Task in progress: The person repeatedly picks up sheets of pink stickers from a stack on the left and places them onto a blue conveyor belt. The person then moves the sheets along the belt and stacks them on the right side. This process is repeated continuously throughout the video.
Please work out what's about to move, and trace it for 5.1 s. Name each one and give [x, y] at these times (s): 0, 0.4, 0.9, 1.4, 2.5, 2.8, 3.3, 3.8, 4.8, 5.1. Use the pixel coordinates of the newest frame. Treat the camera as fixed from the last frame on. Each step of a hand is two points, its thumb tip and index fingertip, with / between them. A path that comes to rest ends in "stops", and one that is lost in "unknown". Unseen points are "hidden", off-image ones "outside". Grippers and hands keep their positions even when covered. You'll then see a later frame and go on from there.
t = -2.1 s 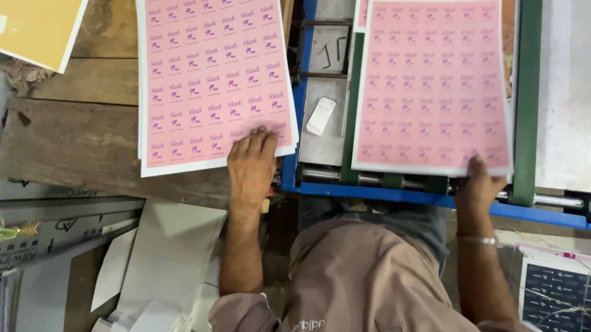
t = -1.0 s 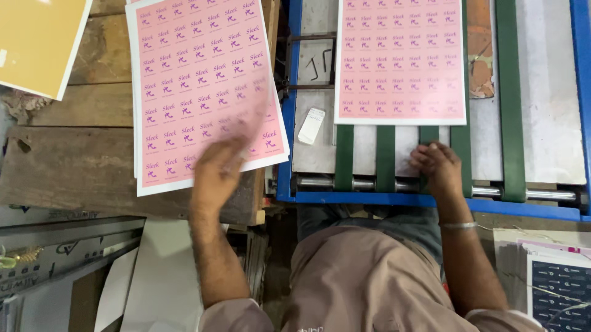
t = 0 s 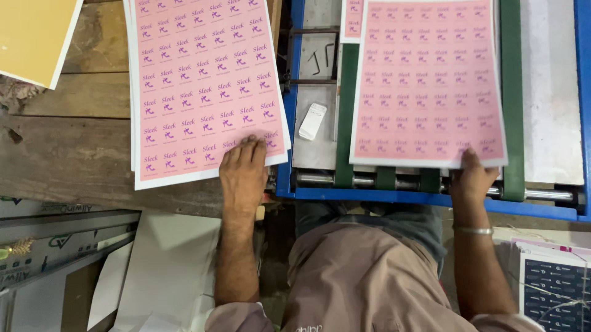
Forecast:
pink sticker sheet: [428, 81] [409, 99] [409, 57] [407, 18] [407, 18] hidden hidden hidden hidden hidden
pink sticker sheet: [205, 81] [205, 81] [205, 81] [206, 92] [408, 103] [411, 76] [416, 36] [416, 36] [416, 36] hidden
pink sticker sheet: hidden hidden hidden hidden [205, 81] [205, 81] [198, 79] [318, 81] [410, 87] [411, 59]
left hand: [260, 156]/[262, 141] [260, 162]/[262, 144] [266, 166]/[262, 143] [252, 158]/[252, 133] [259, 158]/[262, 142] [270, 167]/[266, 145] [219, 140]/[215, 125] [333, 177]/[326, 148] [272, 169]/[268, 141] [271, 175]/[266, 146]
right hand: [468, 150]/[483, 144] [447, 174]/[458, 171] [443, 129]/[439, 126] [384, 159]/[373, 148] [453, 179]/[454, 176] [453, 139]/[458, 139] [421, 150]/[415, 144] [397, 143]/[400, 127] [450, 153]/[460, 155] [444, 133]/[443, 131]

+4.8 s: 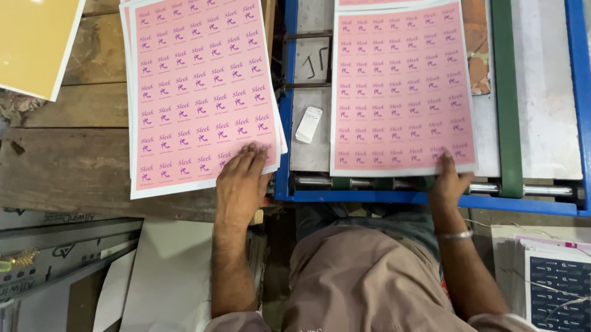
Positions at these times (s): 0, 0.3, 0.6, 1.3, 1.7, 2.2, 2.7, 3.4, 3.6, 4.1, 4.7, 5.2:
pink sticker sheet: [400, 90] [399, 63] [397, 37] [397, 37] [397, 37] [397, 37] hidden hidden hidden hidden hidden hidden
pink sticker sheet: [201, 90] [196, 96] [196, 94] [272, 104] [408, 71] [403, 95] [399, 50] [405, 30] [405, 30] [405, 30] hidden hidden
pink sticker sheet: hidden hidden [201, 93] [201, 93] [201, 93] [201, 93] [201, 94] [308, 87] [395, 65] [404, 118] [424, 83] [444, 90]
pink sticker sheet: hidden hidden hidden hidden hidden hidden hidden [193, 92] [193, 92] [193, 92] [193, 92] [178, 107]
left hand: [268, 176]/[262, 149] [267, 182]/[261, 153] [237, 167]/[237, 147] [343, 193]/[333, 158] [256, 170]/[257, 150] [254, 163]/[255, 149] [254, 176]/[252, 156] [337, 182]/[323, 152] [275, 162]/[261, 138] [257, 161]/[258, 152] [268, 178]/[261, 156] [218, 164]/[219, 159]
right hand: [446, 153]/[455, 154] [439, 133]/[438, 131] [429, 153]/[424, 148] [355, 154]/[348, 142] [468, 140]/[479, 130] [451, 163]/[460, 158] [437, 124]/[433, 119] [394, 143]/[397, 131] [457, 131]/[472, 126] [449, 184]/[453, 179] [449, 138]/[445, 133] [405, 177]/[394, 164]

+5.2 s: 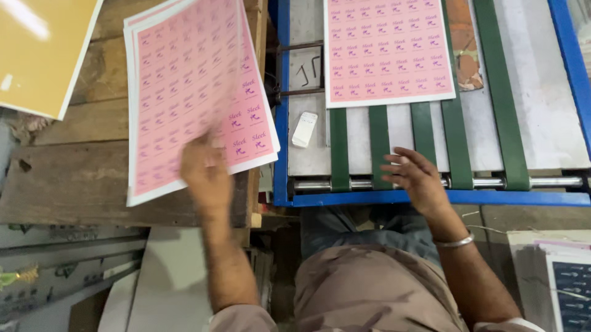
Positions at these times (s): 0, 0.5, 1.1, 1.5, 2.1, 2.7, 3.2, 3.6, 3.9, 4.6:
pink sticker sheet: [187, 96] [362, 75] [400, 94] [399, 65] [398, 7] [398, 7] [398, 7] hidden hidden hidden
pink sticker sheet: [249, 129] [249, 129] [249, 129] [249, 129] [204, 86] [346, 79] [405, 102] [401, 76] [398, 52] [399, 23]
pink sticker sheet: hidden hidden hidden hidden [207, 83] [207, 83] [207, 83] [207, 83] [207, 83] [277, 73]
left hand: [222, 147]/[223, 143] [305, 170]/[287, 144] [257, 158]/[256, 141] [258, 158]/[251, 142] [240, 158]/[239, 139] [305, 167]/[287, 141] [257, 153]/[256, 139] [255, 158]/[256, 143] [261, 162]/[257, 145] [354, 179]/[346, 140]
right hand: [405, 161]/[394, 151] [437, 132]/[444, 121] [460, 174]/[466, 164] [458, 121]/[468, 121] [411, 144]/[402, 141] [421, 133]/[426, 121] [459, 172]/[464, 165] [451, 129]/[461, 134] [438, 123]/[432, 120] [367, 152]/[351, 140]

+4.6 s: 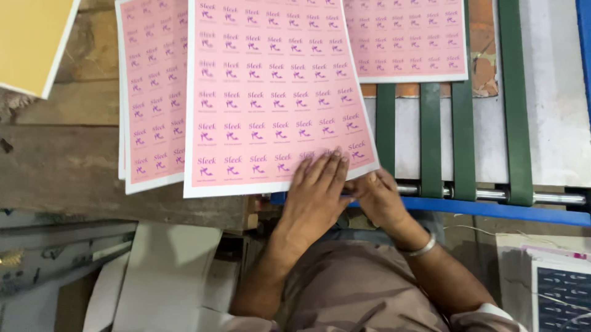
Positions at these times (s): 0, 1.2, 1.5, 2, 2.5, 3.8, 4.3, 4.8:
pink sticker sheet: [275, 85] [405, 75] [403, 54] [394, 34] hidden hidden hidden hidden
pink sticker sheet: [157, 92] [157, 92] [157, 92] [237, 100] [390, 70] [398, 37] stops
pink sticker sheet: hidden hidden hidden [141, 107] [141, 107] [194, 95] [277, 99] [421, 81]
left hand: [354, 197]/[347, 157] [254, 171]/[253, 157] [257, 179]/[254, 158] [300, 176]/[301, 153] [264, 166]/[254, 142] [239, 167]/[236, 153] [353, 197]/[345, 166] [254, 165]/[253, 147]
right hand: [369, 170]/[352, 154] [461, 135]/[468, 138] [449, 128]/[442, 125] [364, 182]/[349, 163] [454, 134]/[470, 129] [442, 141]/[441, 134] [356, 162]/[349, 148] [475, 150]/[488, 140]

